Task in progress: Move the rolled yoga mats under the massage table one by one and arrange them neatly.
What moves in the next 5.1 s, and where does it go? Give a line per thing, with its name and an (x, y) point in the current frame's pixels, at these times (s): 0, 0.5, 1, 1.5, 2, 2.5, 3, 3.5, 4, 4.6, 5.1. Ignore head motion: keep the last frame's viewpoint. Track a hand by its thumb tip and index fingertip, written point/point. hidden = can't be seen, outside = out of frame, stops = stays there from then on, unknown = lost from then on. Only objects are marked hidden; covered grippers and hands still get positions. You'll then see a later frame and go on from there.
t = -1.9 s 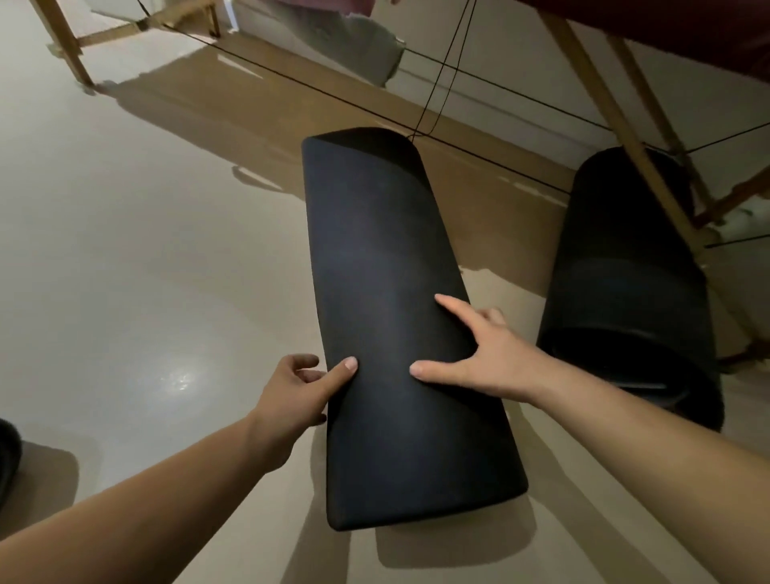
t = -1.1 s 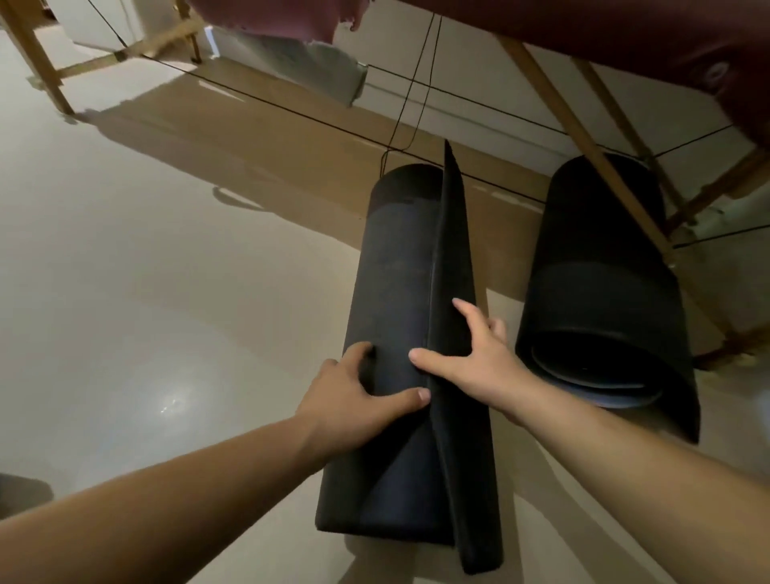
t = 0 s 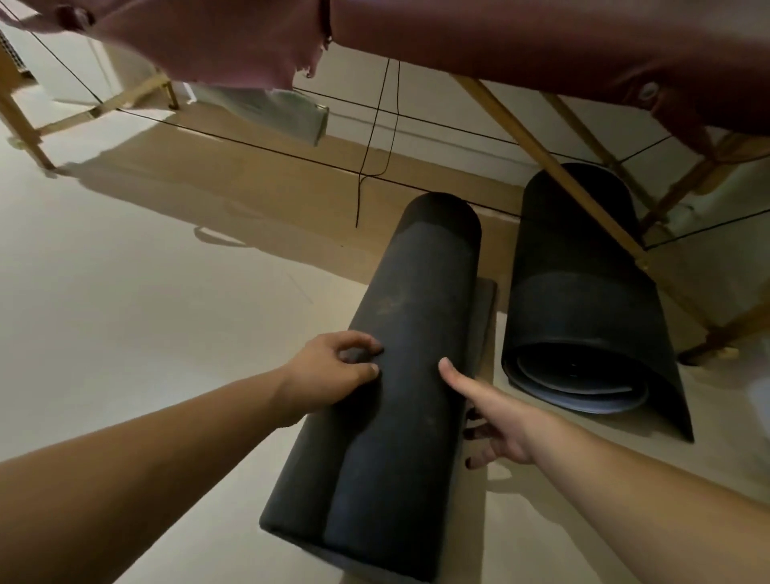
rolled black yoga mat: (397, 367) (421, 372) (431, 363) (447, 342) (450, 325) (463, 282) (470, 251) (471, 248) (459, 236) (453, 243) (453, 243)
left hand: (377, 369)/(377, 351) (441, 384)/(379, 350) (439, 387)/(393, 333) (457, 397)/(416, 323) (433, 455)/(429, 356) (446, 363)/(431, 314) (454, 304)/(440, 275) (441, 337)/(434, 286) (374, 358)/(376, 317) outside outside
right hand: (431, 363)/(455, 379) (452, 351)/(489, 347) (451, 340)/(494, 332) (437, 320)/(451, 289) (444, 363)/(461, 312) (454, 376)/(465, 304) (484, 303)/(485, 288) (490, 336)/(486, 285) (420, 327)/(415, 321) outside outside

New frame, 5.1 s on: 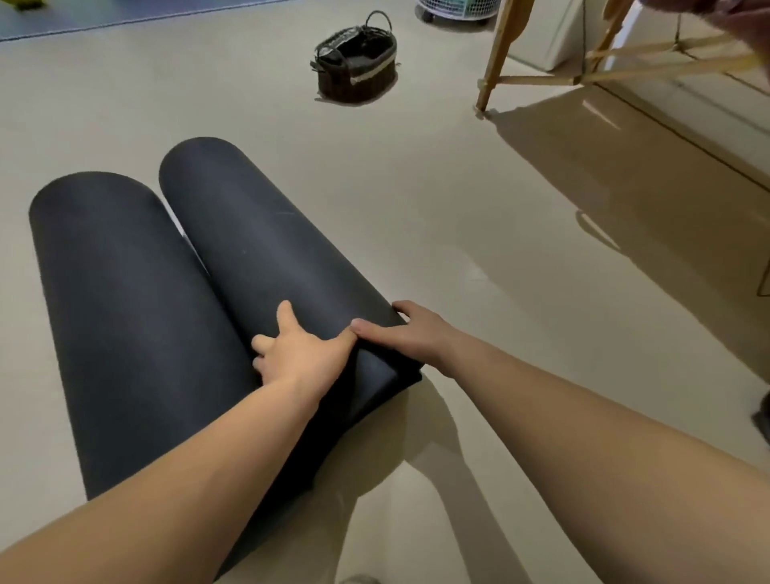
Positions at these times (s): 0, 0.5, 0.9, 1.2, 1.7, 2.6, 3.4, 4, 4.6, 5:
rolled black yoga mat: (283, 271) (512, 323) (664, 388) (689, 393) (673, 382) (734, 361) (744, 333) outside outside outside
left hand: (354, 322)/(284, 301) (554, 379)/(487, 327) (671, 437)/(572, 373) (683, 445)/(575, 389) (617, 381)/(574, 360) (696, 390)/(618, 356) (765, 328)/(680, 301) (767, 339)/(722, 278) outside/(698, 293) outside/(722, 287)
right hand: (348, 323)/(378, 311) (553, 377)/(556, 366) (701, 458)/(699, 451) (699, 442)/(702, 421) (689, 424)/(672, 424) (713, 384)/(754, 348) (761, 382)/(769, 351) outside/(751, 365) outside (758, 297)/(740, 281)

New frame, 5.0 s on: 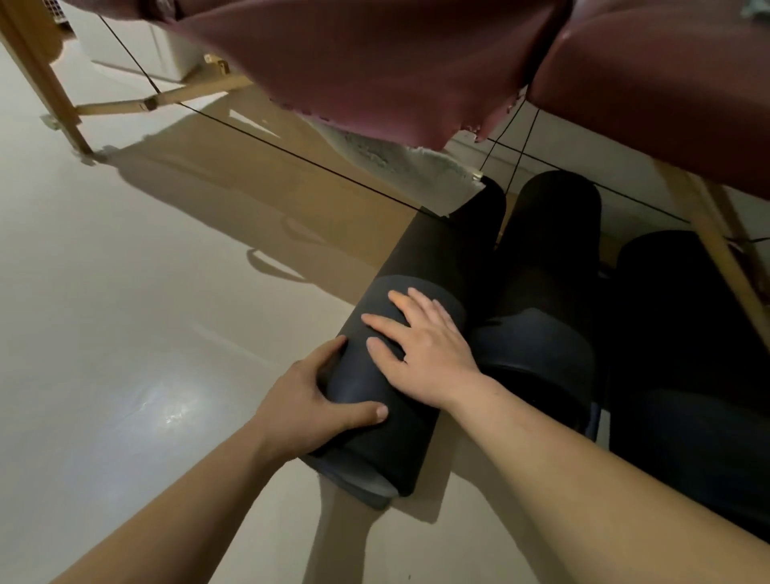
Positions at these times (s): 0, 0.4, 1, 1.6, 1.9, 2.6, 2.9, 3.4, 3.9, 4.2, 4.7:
rolled black yoga mat: (403, 331) (407, 326) (453, 281) (464, 262) (452, 256) (436, 262) (457, 256) (459, 256) (459, 254) (455, 256) (460, 263)
left hand: (392, 410)/(345, 330) (387, 435)/(323, 371) (416, 342)/(369, 318) (404, 313)/(382, 296) (352, 332)/(327, 316) (334, 365)/(309, 334) (391, 319)/(383, 279) (373, 313)/(388, 272) (398, 299)/(388, 288) (417, 317)/(377, 309) (455, 354)/(384, 320)
right hand: (368, 338)/(360, 314) (380, 320)/(380, 300) (426, 327)/(422, 297) (438, 323)/(448, 279) (398, 319)/(401, 300) (398, 316)/(409, 281) (427, 319)/(432, 267) (429, 343)/(445, 296) (427, 306)/(423, 284) (430, 314)/(428, 292) (448, 329)/(458, 326)

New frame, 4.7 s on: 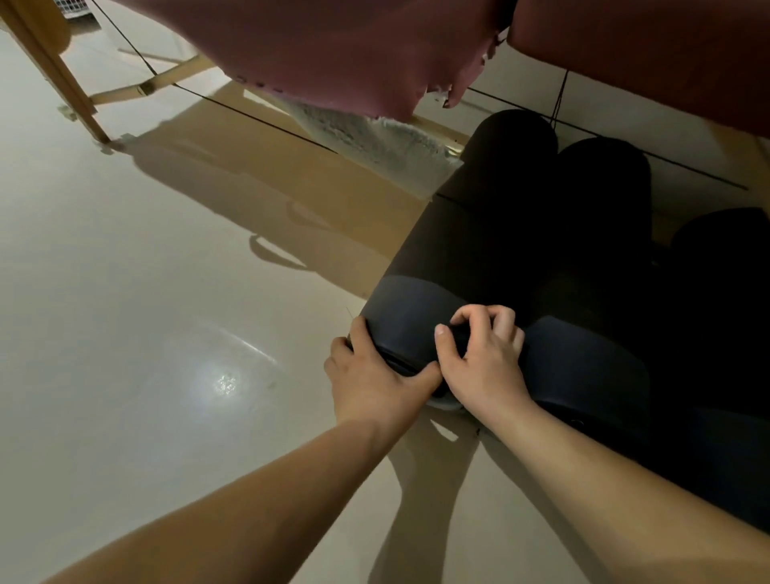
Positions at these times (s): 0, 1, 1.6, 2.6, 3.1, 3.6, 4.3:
rolled black yoga mat: (455, 255) (429, 251) (424, 245) (428, 243) (445, 255) (446, 260) (407, 283)
left hand: (441, 360)/(368, 318) (385, 320)/(354, 307) (367, 308)/(363, 308) (363, 324)/(395, 262) (397, 362)/(407, 308) (427, 367)/(376, 295) (218, 393)/(219, 374)
right hand: (438, 331)/(452, 327) (429, 355)/(403, 290) (417, 348)/(399, 288) (421, 369)/(450, 293) (444, 298)/(480, 286) (426, 319)/(465, 284) (251, 348)/(256, 340)

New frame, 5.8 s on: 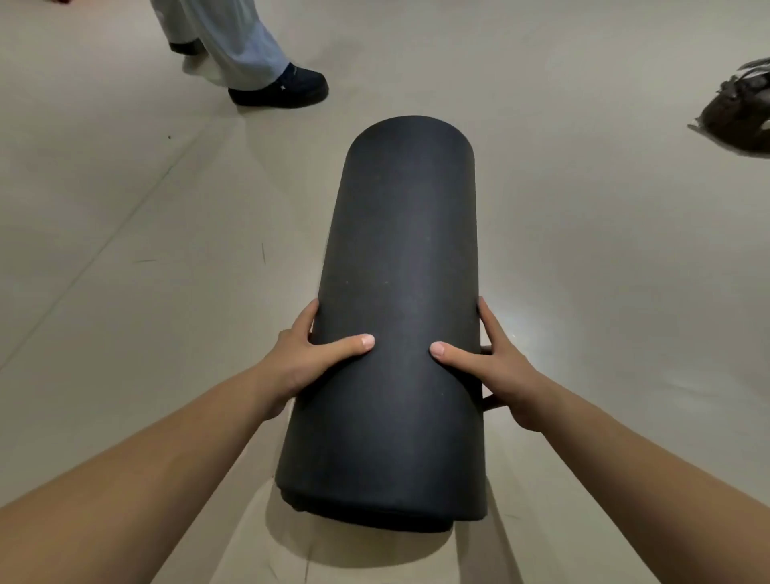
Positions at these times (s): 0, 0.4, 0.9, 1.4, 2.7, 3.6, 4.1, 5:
rolled black yoga mat: (397, 313) (450, 318) (474, 320) (642, 380) outside outside outside outside
left hand: (375, 332)/(321, 299) (447, 341)/(372, 314) (432, 330)/(408, 336) (683, 437)/(592, 345) outside outside outside outside
right hand: (433, 346)/(474, 294) (481, 336)/(517, 290) (514, 339)/(548, 302) (678, 361)/(714, 317) outside outside outside outside

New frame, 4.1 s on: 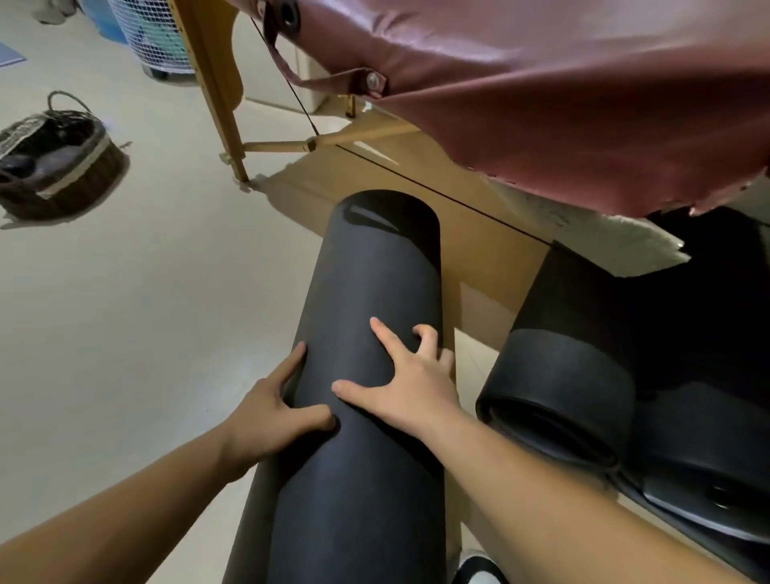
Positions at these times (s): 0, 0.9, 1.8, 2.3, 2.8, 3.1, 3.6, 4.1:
rolled black yoga mat: (571, 343) (571, 343) (571, 343) (571, 343) (571, 343) (571, 343) (582, 328) (586, 314)
rolled black yoga mat: (361, 391) (375, 375) (418, 349) (428, 328) (447, 299) (449, 291) (462, 283) (465, 282)
left hand: (336, 417)/(309, 342) (384, 434)/(336, 339) (378, 384)/(331, 324) (367, 420)/(341, 346) (414, 353)/(372, 318) (421, 348)/(380, 305) (450, 337)/(442, 303) (450, 356)/(445, 304)
right hand: (336, 382)/(374, 316) (368, 322)/(387, 283) (394, 322)/(411, 290) (404, 346)/(419, 312) (413, 393)/(443, 318) (430, 373)/(451, 315) (497, 391)/(507, 362) (519, 362)/(521, 343)

